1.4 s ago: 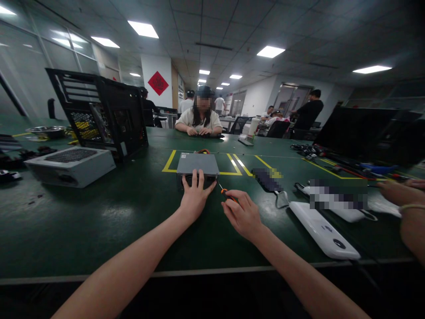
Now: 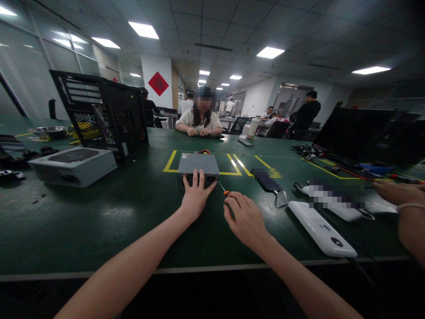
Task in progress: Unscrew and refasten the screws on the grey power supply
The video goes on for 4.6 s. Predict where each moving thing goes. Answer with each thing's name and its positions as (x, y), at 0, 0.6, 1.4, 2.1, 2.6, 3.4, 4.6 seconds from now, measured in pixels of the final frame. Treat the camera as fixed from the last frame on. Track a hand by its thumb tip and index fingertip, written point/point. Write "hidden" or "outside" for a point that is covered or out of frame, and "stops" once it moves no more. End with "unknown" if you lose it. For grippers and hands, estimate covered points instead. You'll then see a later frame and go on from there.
orange and black screwdriver: (227, 194) (226, 196) (228, 195) (223, 193) (227, 198) (223, 195) (237, 198)
right hand: (229, 206)/(225, 202) (226, 201)/(223, 192) (228, 199)/(226, 194) (226, 207)/(219, 200) (223, 202)/(225, 196) (223, 208)/(219, 202) (239, 203)/(233, 202)

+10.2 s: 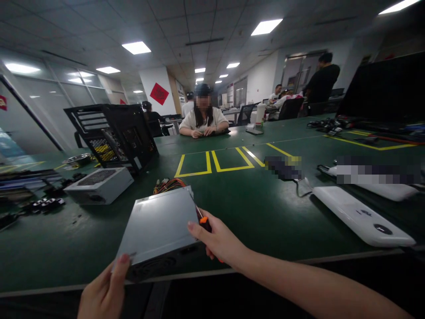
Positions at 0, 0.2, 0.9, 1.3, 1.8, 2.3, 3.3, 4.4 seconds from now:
grey power supply with coloured wires: (163, 230) (186, 207) (212, 174) stops
orange and black screwdriver: (204, 222) (223, 209) (240, 185) (256, 164) (248, 169) (256, 174) (247, 249) (234, 252)
small screw: hidden hidden hidden hidden hidden hidden (217, 190) (211, 203)
right hand: (190, 220)/(189, 211) (209, 204)/(207, 204) (225, 169)/(230, 175) (242, 159)/(243, 161) (237, 163)/(238, 166) (247, 173)/(249, 167) (243, 246)/(232, 242) (230, 245)/(225, 250)

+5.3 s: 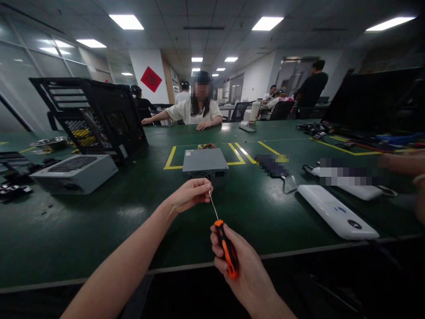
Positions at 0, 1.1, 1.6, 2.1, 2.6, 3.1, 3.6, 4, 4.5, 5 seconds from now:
orange and black screwdriver: (222, 234) (221, 205) (224, 202) (230, 176) (227, 189) (222, 193) stops
small screw: (209, 192) (214, 176) (213, 177) hidden hidden hidden hidden hidden hidden hidden
left hand: (213, 187)/(209, 191) (210, 181)/(214, 179) (209, 183)/(211, 179) (202, 181)/(208, 179) (200, 176)/(206, 173) (203, 179)/(208, 177) (203, 179)/(208, 178) (203, 180)/(209, 178) (203, 181)/(208, 178) (207, 188)/(213, 183)
right hand: (223, 223)/(214, 228) (221, 199)/(220, 199) (222, 202)/(223, 196) (229, 182)/(226, 175) (226, 197)/(221, 196) (218, 211)/(220, 208) (229, 204)/(228, 202) (222, 205)/(220, 205) stops

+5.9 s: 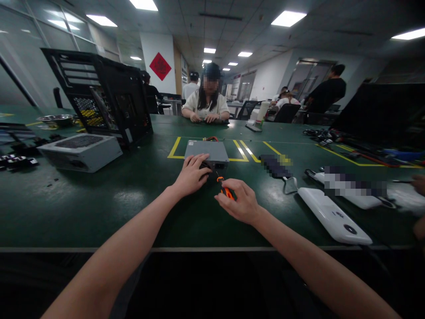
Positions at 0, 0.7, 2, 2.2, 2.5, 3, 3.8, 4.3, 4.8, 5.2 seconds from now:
orange and black screwdriver: (223, 184) (222, 183) (227, 181) (227, 180) (229, 177) (225, 180) (228, 183) (221, 184) stops
left hand: (207, 176)/(212, 173) (206, 175)/(211, 172) (206, 174)/(211, 172) (206, 175)/(211, 172) (206, 174)/(212, 172) (206, 174)/(212, 171) (206, 169)/(212, 160) stops
right hand: (221, 197)/(217, 197) (223, 196)/(218, 195) (226, 194)/(220, 192) (228, 191)/(221, 188) (230, 189)/(226, 183) (227, 191)/(223, 189) (227, 194)/(225, 189) (220, 202)/(219, 199) stops

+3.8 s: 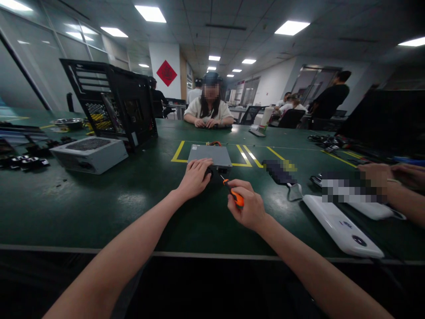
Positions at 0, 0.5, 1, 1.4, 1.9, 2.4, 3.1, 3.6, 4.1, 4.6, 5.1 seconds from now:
right hand: (230, 200)/(228, 195) (223, 207)/(222, 205) (223, 205)/(223, 202) (220, 206)/(221, 203) (223, 202)/(224, 198) (229, 196)/(229, 192) (226, 199)/(224, 198) (227, 201)/(220, 202) (226, 201)/(221, 202) (227, 199)/(227, 197) (223, 204)/(223, 201)

